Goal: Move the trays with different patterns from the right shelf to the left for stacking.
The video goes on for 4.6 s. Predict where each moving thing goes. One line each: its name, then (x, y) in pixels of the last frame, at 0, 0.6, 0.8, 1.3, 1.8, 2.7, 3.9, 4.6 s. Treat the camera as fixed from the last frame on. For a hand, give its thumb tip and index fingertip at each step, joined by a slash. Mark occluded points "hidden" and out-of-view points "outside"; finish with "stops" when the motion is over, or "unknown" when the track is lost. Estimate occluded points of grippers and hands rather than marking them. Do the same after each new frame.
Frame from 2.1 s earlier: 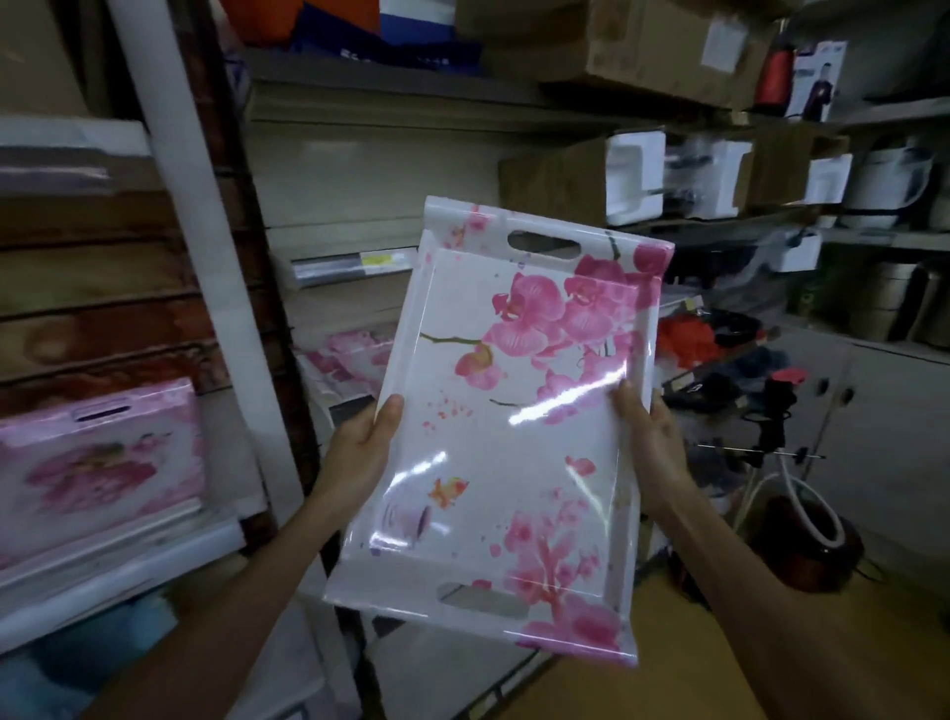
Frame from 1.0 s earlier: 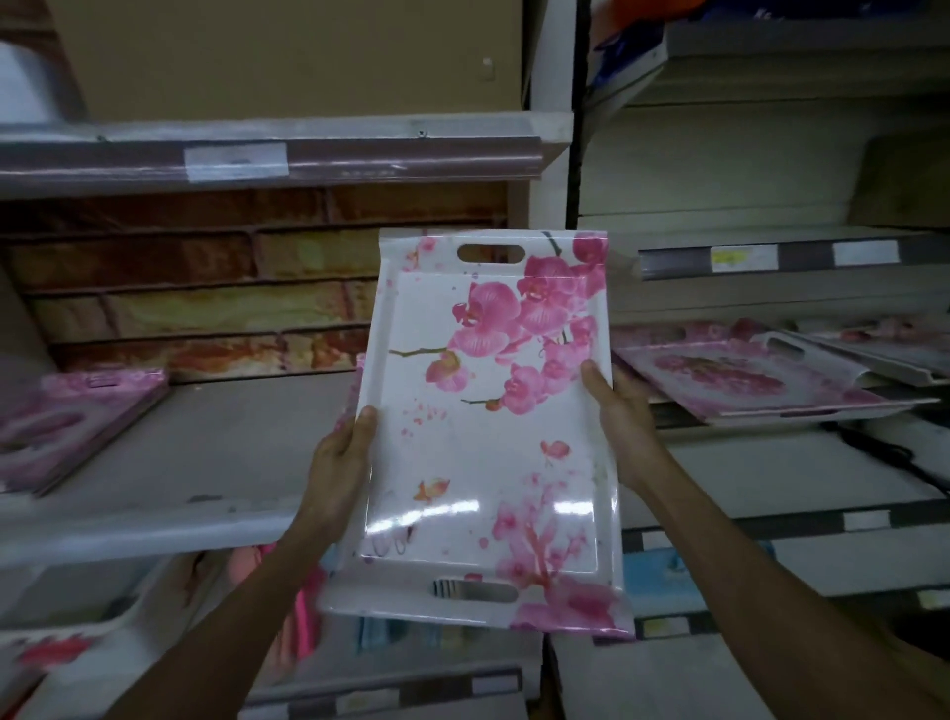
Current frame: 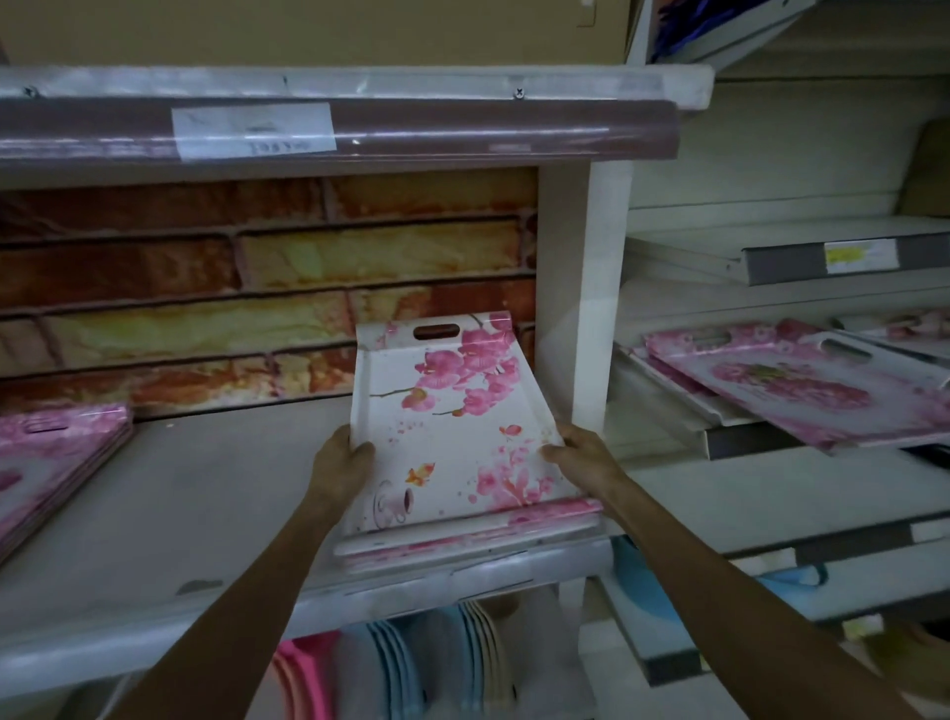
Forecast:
white tray with pink orchids: (453, 426) (456, 452) (457, 458) (469, 459) stops
pink peony tray: (797, 387) (797, 387) (797, 387) (797, 387) (797, 387) (895, 358) (844, 462) (703, 501)
left hand: (364, 449)/(362, 435) (368, 470)/(368, 466) (369, 475)/(361, 471) (500, 410)/(511, 398) (823, 469)/(823, 440) (906, 379)/(913, 362) (800, 426)/(779, 408) (622, 498)/(624, 513)
right hand: (548, 450)/(536, 428) (544, 466)/(536, 456) (545, 458)/(549, 452) (705, 426)/(691, 432) outside outside outside (781, 436)/(762, 437)

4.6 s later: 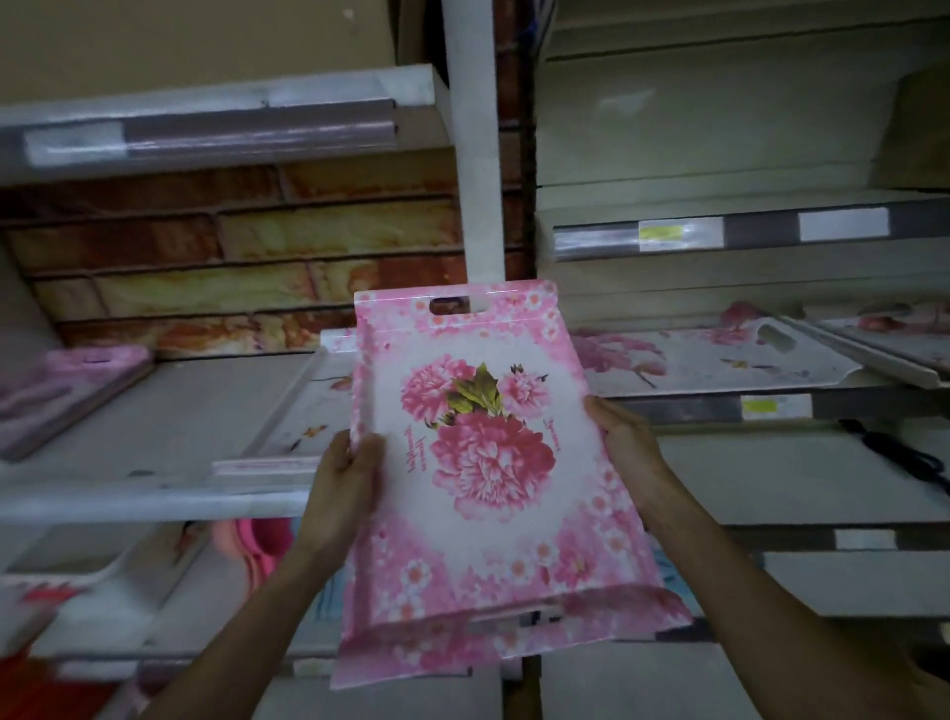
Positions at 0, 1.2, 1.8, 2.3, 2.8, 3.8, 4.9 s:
pink peony tray: (487, 453) (364, 357) (358, 393) (362, 402) (368, 392) stops
tray with red magnolia branches: (905, 330) (905, 330) (905, 330) (905, 330) (905, 330) (905, 330) outside
left hand: (377, 434)/(385, 448) (276, 367)/(278, 352) (274, 395)/(285, 384) (279, 405)/(290, 402) (331, 357)/(340, 345) (885, 403)/(910, 394) outside
right hand: (580, 405)/(564, 405) (417, 364)/(416, 349) (416, 398)/(408, 393) (417, 406)/(416, 402) (520, 365)/(516, 364) outside outside

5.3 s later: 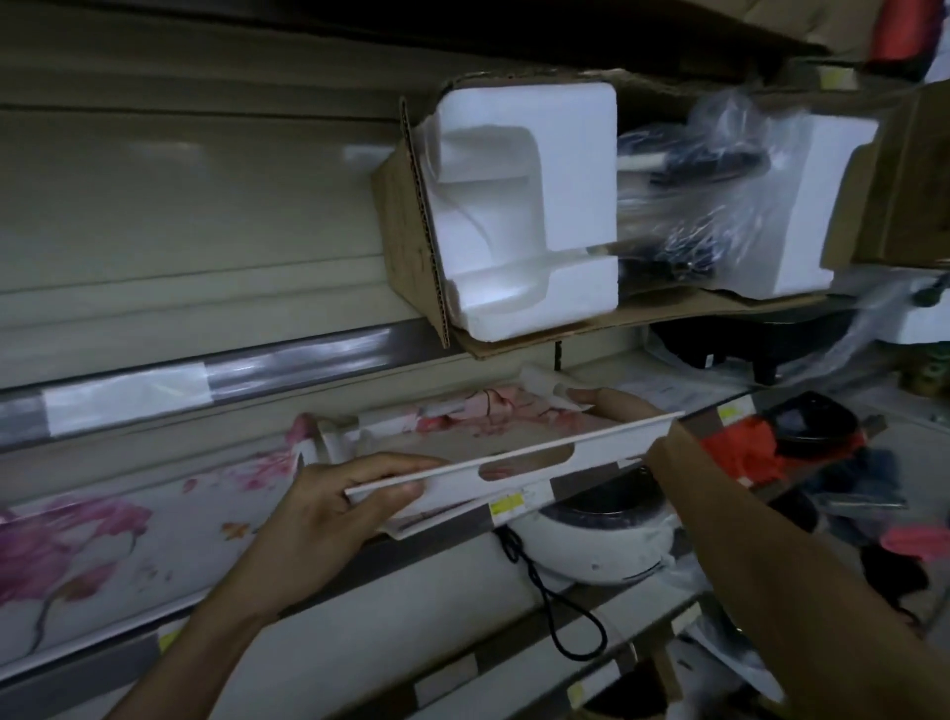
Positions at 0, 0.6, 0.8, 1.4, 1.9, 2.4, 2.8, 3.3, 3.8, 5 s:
tray with red magnolia branches: (492, 452) (474, 482) (455, 504) (281, 665) outside hidden hidden hidden outside outside

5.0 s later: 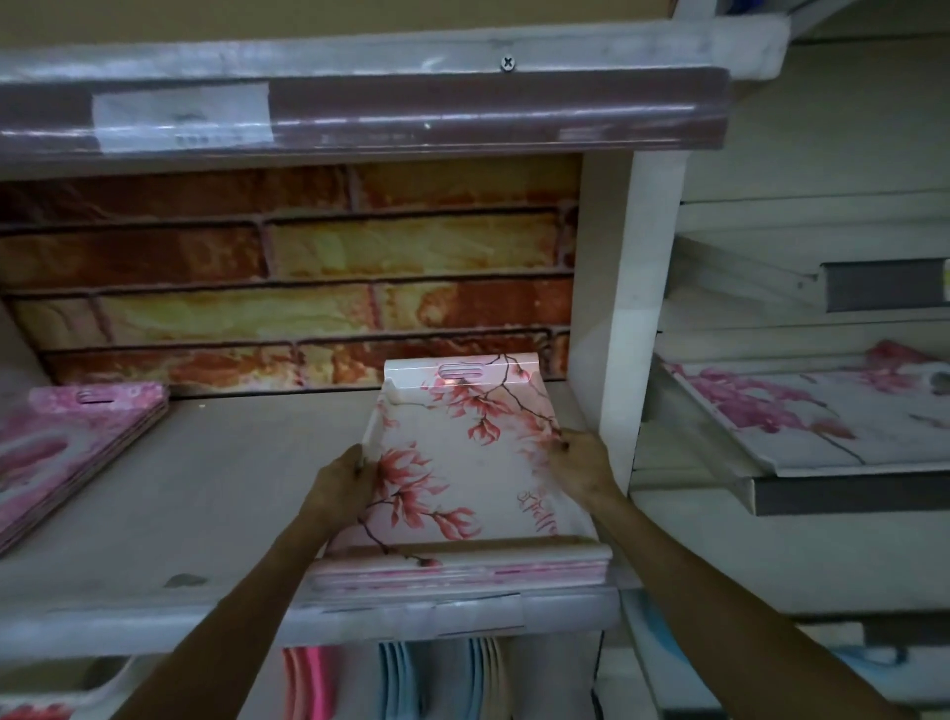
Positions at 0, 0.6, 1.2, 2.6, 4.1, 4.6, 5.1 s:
tray with red magnolia branches: (463, 468) (460, 468) (488, 443) stops
white tray with pink orchids: (824, 413) (824, 413) (824, 413) (857, 402) outside outside (756, 453)
left hand: (372, 456)/(370, 464) (371, 459)/(367, 456) (492, 425)/(509, 415) (914, 438)/(892, 443) outside outside (640, 423)/(638, 461)
right hand: (550, 447)/(540, 457) (549, 441)/(545, 452) (690, 403)/(676, 413) outside outside outside outside

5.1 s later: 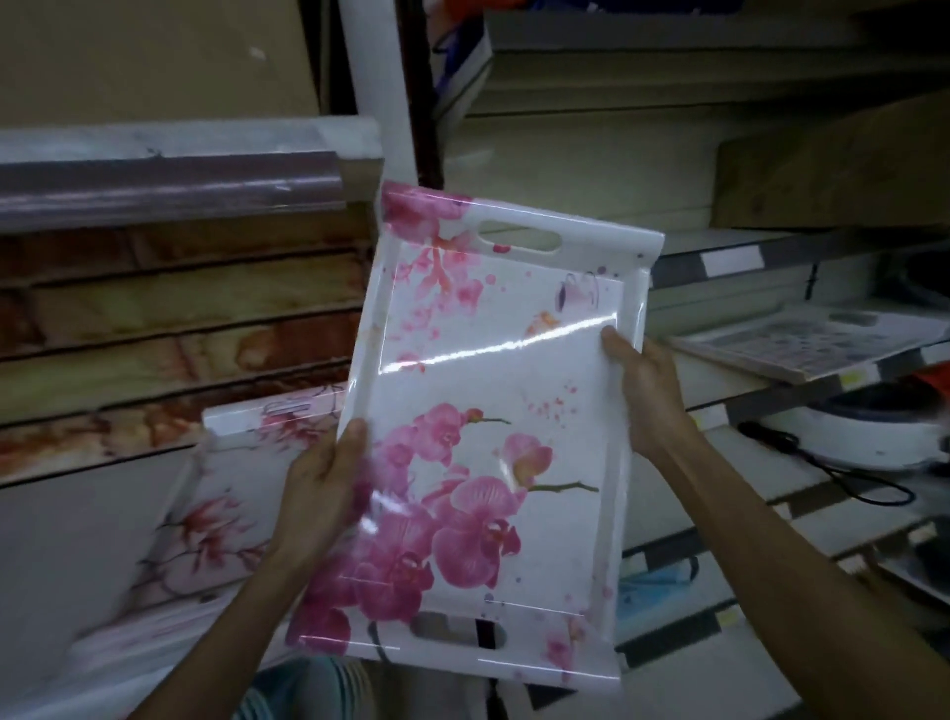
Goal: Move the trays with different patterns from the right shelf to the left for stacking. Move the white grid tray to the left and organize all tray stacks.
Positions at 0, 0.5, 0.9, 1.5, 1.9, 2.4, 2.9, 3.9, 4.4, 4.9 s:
white tray with pink orchids: (482, 430) (356, 450) (281, 422) (276, 456) (287, 489) (286, 498) (309, 473) stops
white grid and floral tray: (802, 341) (802, 341) (802, 341) (802, 341) (802, 341) (802, 341) (802, 341) (802, 341) (802, 341) (911, 280)
left hand: (359, 423)/(377, 455) (208, 440)/(242, 483) (138, 433)/(176, 469) (164, 479)/(166, 468) (165, 513)/(177, 506) (167, 522)/(170, 505) (323, 414)/(340, 401) (752, 357)/(768, 354) (802, 375)/(808, 361) (830, 329)/(828, 338)
right hand: (603, 332)/(587, 338) (455, 319)/(447, 321) (361, 379)/(373, 362) (367, 459)/(355, 430) (367, 482)/(354, 470) (361, 485)/(376, 454) (507, 432)/(504, 428) (928, 430)/(911, 428) (923, 381)/(915, 384) (896, 329)/(877, 338)

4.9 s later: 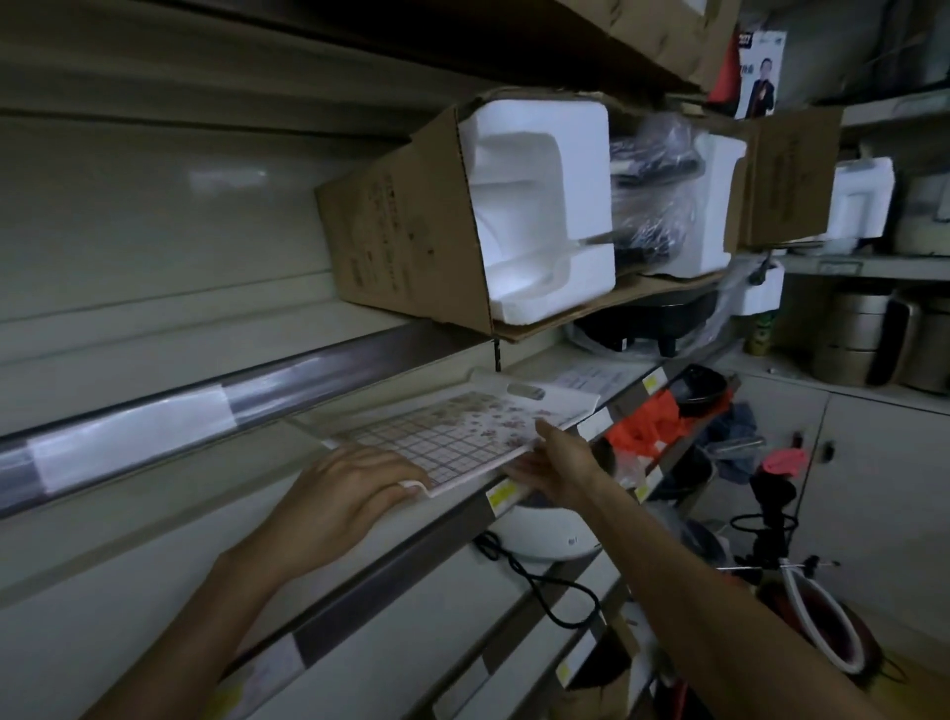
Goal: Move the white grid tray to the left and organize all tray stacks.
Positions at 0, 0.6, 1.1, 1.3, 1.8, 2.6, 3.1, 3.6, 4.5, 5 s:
white grid and floral tray: (453, 430) (462, 432) (619, 546) (665, 627) outside hidden hidden hidden outside outside
left hand: (413, 483)/(429, 484) (465, 507)/(481, 497) (531, 553)/(536, 537) (499, 614)/(469, 568) outside unknown
right hand: (535, 426)/(521, 438) (559, 432)/(546, 419) (722, 504)/(696, 505) (821, 546)/(770, 556) outside unknown

